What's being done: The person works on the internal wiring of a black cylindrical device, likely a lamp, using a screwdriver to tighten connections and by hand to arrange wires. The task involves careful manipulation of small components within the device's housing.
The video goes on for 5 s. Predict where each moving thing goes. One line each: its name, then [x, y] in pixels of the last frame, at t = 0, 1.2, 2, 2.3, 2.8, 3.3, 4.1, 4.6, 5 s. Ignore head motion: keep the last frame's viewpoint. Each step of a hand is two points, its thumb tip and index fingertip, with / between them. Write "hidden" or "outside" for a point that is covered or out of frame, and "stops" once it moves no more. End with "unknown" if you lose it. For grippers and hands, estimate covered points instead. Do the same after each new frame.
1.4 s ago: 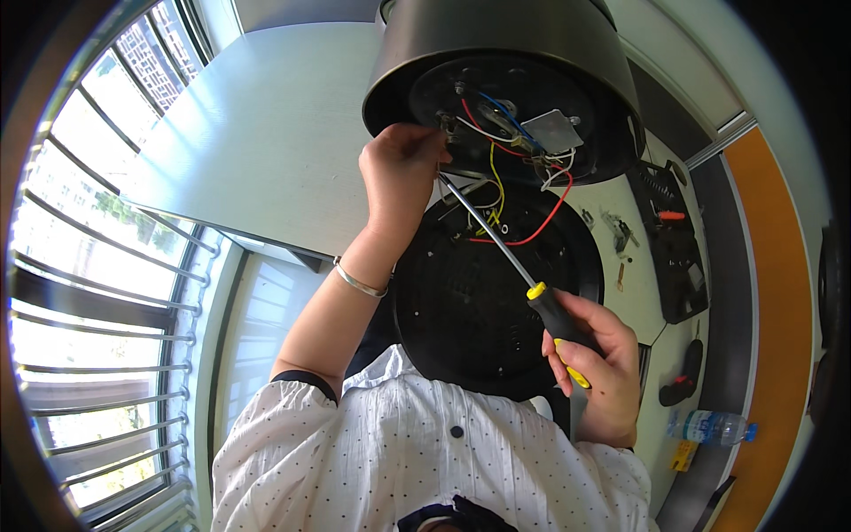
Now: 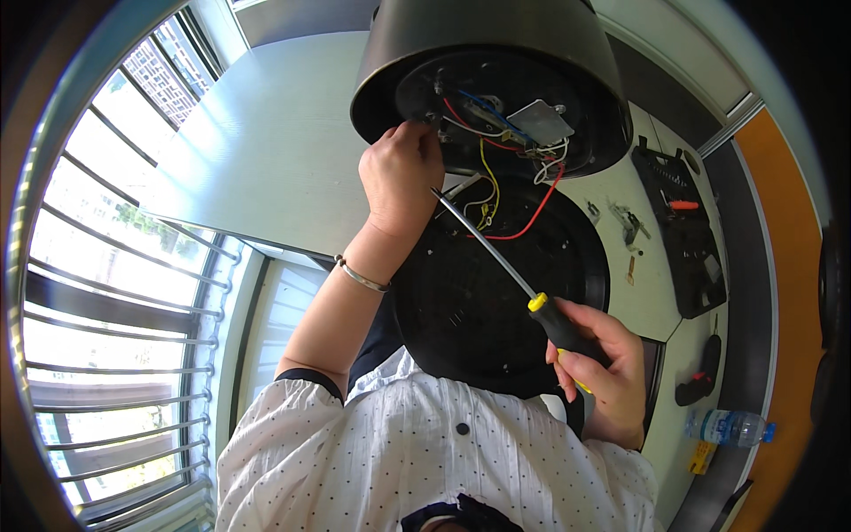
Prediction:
black and yellow screwdriver: [536, 301] [669, 321] [632, 316] [626, 310] [621, 294] [620, 288] [615, 273] stops
short white wire: hidden [438, 196] [432, 179] [429, 179] [426, 160] [429, 144] stops
left hand: [430, 134]/[428, 136] [433, 139]/[427, 138] [427, 137]/[424, 136] [424, 133]/[423, 137] [420, 119]/[422, 117] [423, 109]/[424, 109] [427, 106]/[425, 102] [428, 110]/[425, 104] [428, 114]/[425, 105]
right hand: [566, 358]/[558, 302] [666, 365]/[678, 329] [639, 350]/[642, 324] [632, 341]/[636, 316] [629, 329]/[636, 301] [628, 321]/[634, 294] [627, 307]/[631, 278] [630, 303]/[636, 279] [641, 305]/[649, 282]

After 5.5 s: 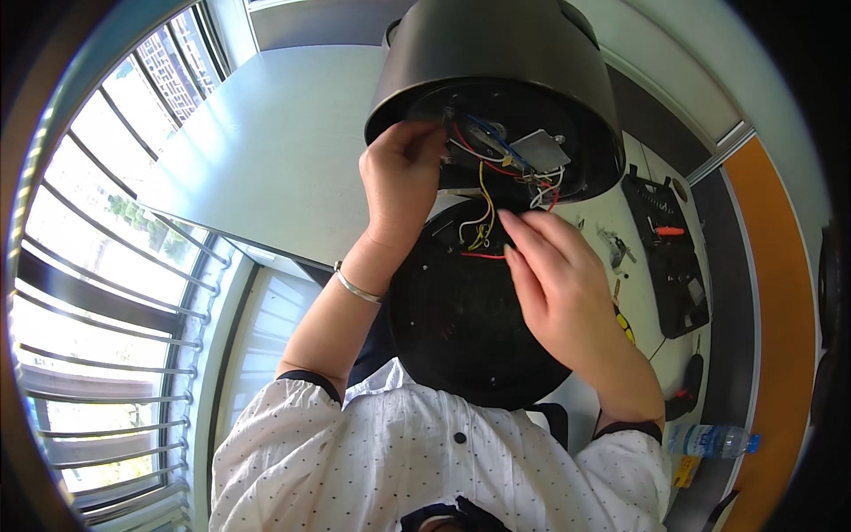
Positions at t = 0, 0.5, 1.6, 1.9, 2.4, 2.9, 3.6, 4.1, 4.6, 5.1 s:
short white wire: hidden hidden [466, 177] [475, 181] [485, 201] [485, 209] [481, 200] [478, 194] [492, 215] hidden
left hand: [438, 137]/[435, 132] [432, 140]/[431, 132] [464, 186]/[472, 176] [472, 185]/[475, 184] [470, 211]/[472, 202] [475, 222]/[480, 210] [478, 222]/[486, 210] [466, 202]/[470, 186] [481, 228]/[480, 203] [477, 243]/[483, 219]
right hand: [518, 257]/[514, 221] [490, 193]/[487, 162] [492, 184]/[497, 171] [492, 186]/[499, 176] [493, 207]/[495, 207] [495, 214]/[497, 222] [505, 207]/[505, 220] [503, 210]/[497, 199] [504, 213]/[509, 216] [510, 232]/[515, 228]

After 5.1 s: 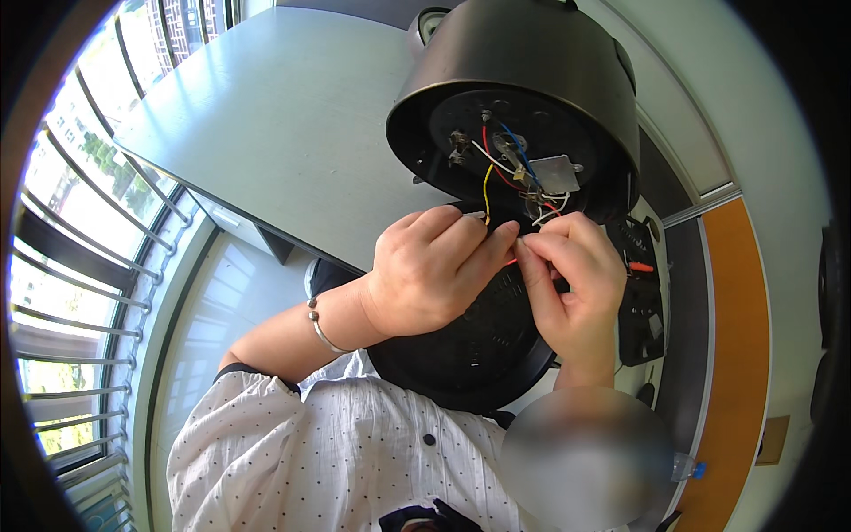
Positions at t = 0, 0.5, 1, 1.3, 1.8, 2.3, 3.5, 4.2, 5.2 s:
short white wire: hidden hidden hidden hidden hidden [501, 220] [478, 133] [471, 137] [476, 122]
left hand: [485, 251]/[501, 230] [487, 254]/[507, 232] [485, 253]/[506, 231] [487, 257]/[508, 234] [480, 254]/[507, 229] [489, 229]/[498, 209] [467, 124]/[467, 120] [465, 139]/[471, 132] [465, 128]/[474, 117]
right hand: [525, 248]/[533, 246] [528, 252]/[539, 247] [528, 251]/[536, 248] [526, 256]/[531, 246] [525, 251]/[531, 246] [520, 230]/[523, 224] [500, 136]/[502, 132] [500, 127]/[504, 122] [500, 122]/[504, 117]

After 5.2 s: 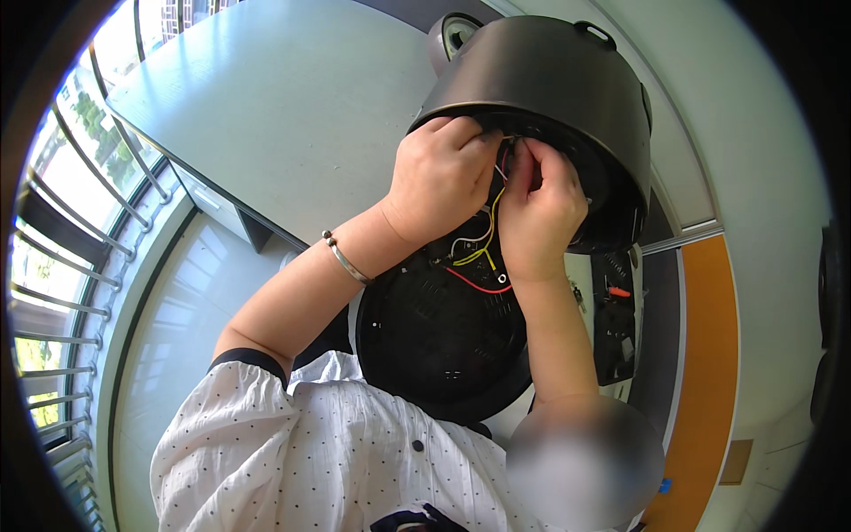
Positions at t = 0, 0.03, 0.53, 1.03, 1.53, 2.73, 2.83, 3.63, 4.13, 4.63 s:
right hand: [524, 146]/[529, 142] [524, 146]/[529, 143] [524, 150]/[529, 144] [528, 143]/[535, 143] [524, 144]/[528, 144] [525, 147]/[528, 144] [527, 148]/[530, 143] [522, 166]/[524, 140] stops

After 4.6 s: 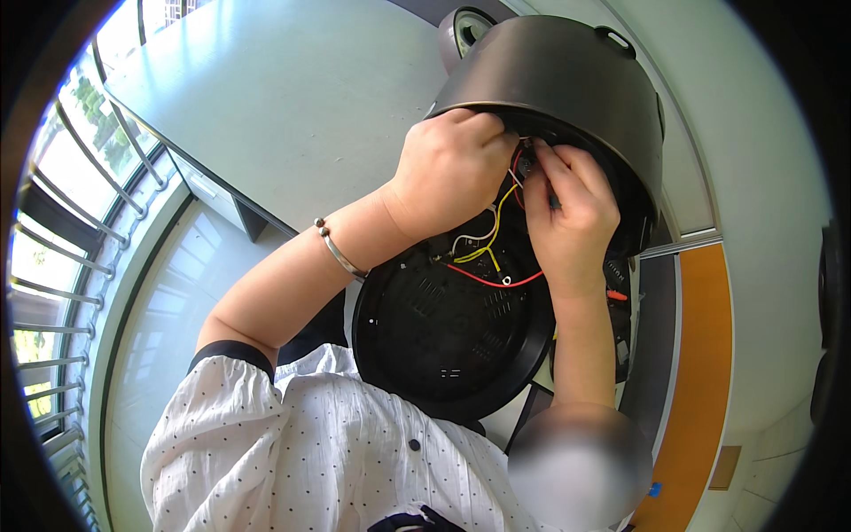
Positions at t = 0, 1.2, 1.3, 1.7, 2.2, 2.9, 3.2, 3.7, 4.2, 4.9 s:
left hand: [504, 150]/[507, 145] [506, 158]/[518, 141] [509, 151]/[521, 143] [505, 162]/[515, 143] [509, 179]/[515, 165] [503, 158]/[522, 143] [502, 151]/[514, 141] [501, 155]/[516, 143] [500, 157]/[517, 145] [510, 143]/[512, 140]
right hand: [541, 166]/[542, 145] [536, 153]/[540, 153] [535, 150]/[540, 154] [536, 152]/[537, 153] [545, 152]/[549, 146] [543, 158]/[543, 148] [539, 159]/[543, 146] [539, 172]/[542, 148] [534, 181]/[535, 144] [539, 170]/[541, 154]

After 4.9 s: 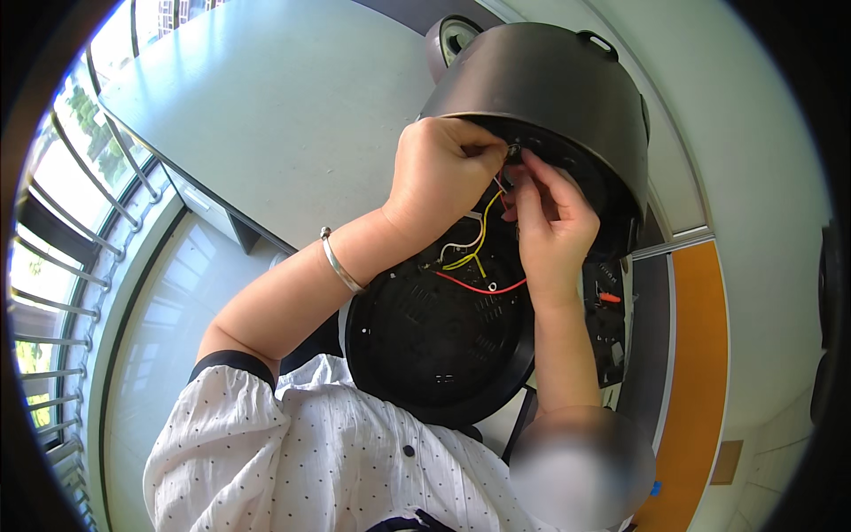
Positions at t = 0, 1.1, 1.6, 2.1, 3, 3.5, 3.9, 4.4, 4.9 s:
short white wire: [507, 148] hidden hidden [507, 149] hidden hidden [487, 163] [495, 148] [500, 153]
left hand: [493, 150]/[495, 147] [495, 163]/[498, 161] [489, 166]/[494, 157] [492, 175]/[491, 163] [483, 179]/[489, 166] [481, 157]/[487, 157] [491, 146]/[489, 154] stops
right hand: [523, 176]/[524, 160] [521, 174]/[521, 152] [525, 179]/[523, 157] [519, 181]/[518, 156] [515, 184]/[516, 155] [509, 191]/[509, 151] [505, 195]/[512, 153] [516, 166]/[516, 169] [518, 155]/[518, 168]

